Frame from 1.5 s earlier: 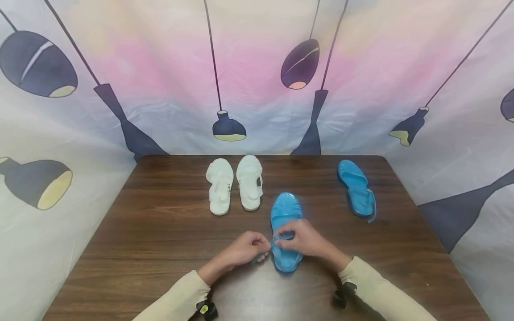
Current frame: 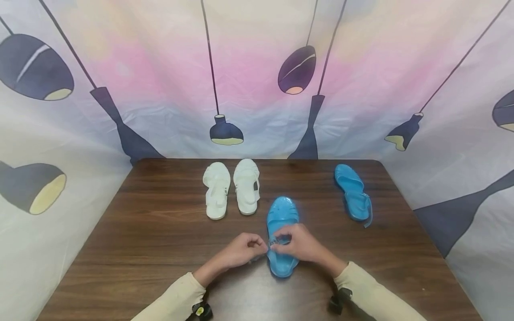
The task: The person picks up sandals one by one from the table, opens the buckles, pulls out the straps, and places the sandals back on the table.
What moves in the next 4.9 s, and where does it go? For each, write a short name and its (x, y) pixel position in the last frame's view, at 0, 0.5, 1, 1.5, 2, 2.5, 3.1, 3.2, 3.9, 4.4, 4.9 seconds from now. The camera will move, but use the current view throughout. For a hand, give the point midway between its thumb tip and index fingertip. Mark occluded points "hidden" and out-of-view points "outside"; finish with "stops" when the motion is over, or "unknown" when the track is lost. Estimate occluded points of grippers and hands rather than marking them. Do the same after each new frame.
left hand: (261, 250) (262, 250) (261, 251) (259, 251) (262, 249) (260, 251) (261, 245) (261, 244) (260, 244) (261, 242) (264, 235)

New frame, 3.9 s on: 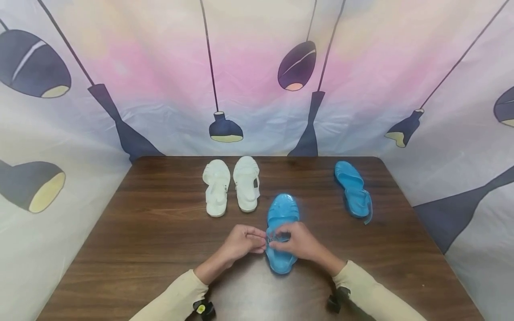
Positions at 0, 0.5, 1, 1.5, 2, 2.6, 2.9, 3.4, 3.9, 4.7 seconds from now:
left hand: (260, 241) (261, 240) (264, 233) (254, 231) (243, 243) (255, 237) (269, 235) (274, 242) (269, 240) (268, 239)
right hand: (263, 244) (263, 242) (265, 243) (265, 241) (265, 239) (274, 233) (273, 235) (274, 237) (277, 236) (276, 233)

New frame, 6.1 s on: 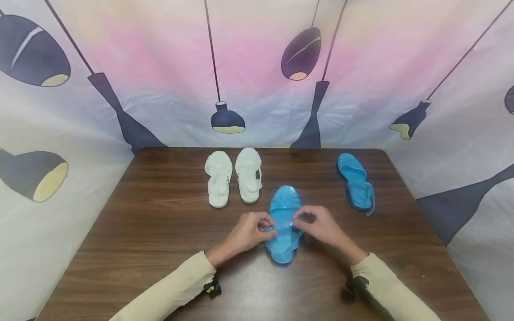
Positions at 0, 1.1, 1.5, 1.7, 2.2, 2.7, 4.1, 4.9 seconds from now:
left hand: (269, 232) (269, 231) (268, 231) (267, 231) (266, 231) (269, 229) (269, 232) (275, 223)
right hand: (285, 222) (276, 230) (285, 225) (290, 222) (296, 213) (279, 212) (289, 233) (291, 225)

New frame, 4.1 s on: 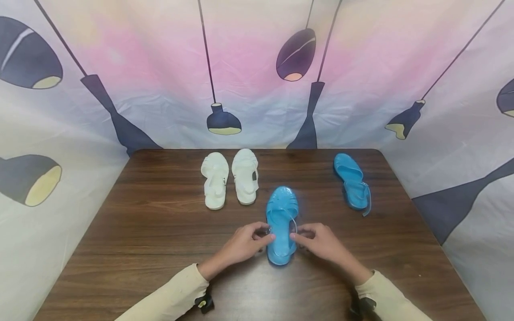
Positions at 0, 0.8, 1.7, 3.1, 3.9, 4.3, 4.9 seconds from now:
blue jelly sandal: (281, 225) (286, 219) (309, 184) (325, 177) stops
blue jelly sandal: (352, 181) (352, 181) (352, 181) (352, 181) (353, 180) (356, 181) (358, 171)
left hand: (266, 233) (271, 224) (296, 192) (314, 181) (314, 180) (309, 175) (337, 171)
right hand: (286, 234) (288, 226) (315, 188) (359, 182) (361, 181) (365, 180) (368, 171)

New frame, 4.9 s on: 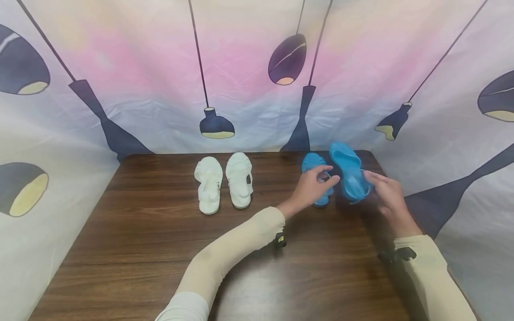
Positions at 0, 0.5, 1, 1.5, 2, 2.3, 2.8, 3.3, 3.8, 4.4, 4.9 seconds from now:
blue jelly sandal: (350, 172) (328, 173) (299, 187) (284, 210) (279, 224) stops
left hand: (330, 172) (322, 175) (291, 192) (274, 213) (268, 228) (267, 232) (271, 226) (285, 231) (282, 239) stops
right hand: (360, 172) (337, 175) (307, 192) (289, 213) (283, 228) (281, 233) (285, 233) (287, 241) (288, 241) (285, 238) (288, 242)

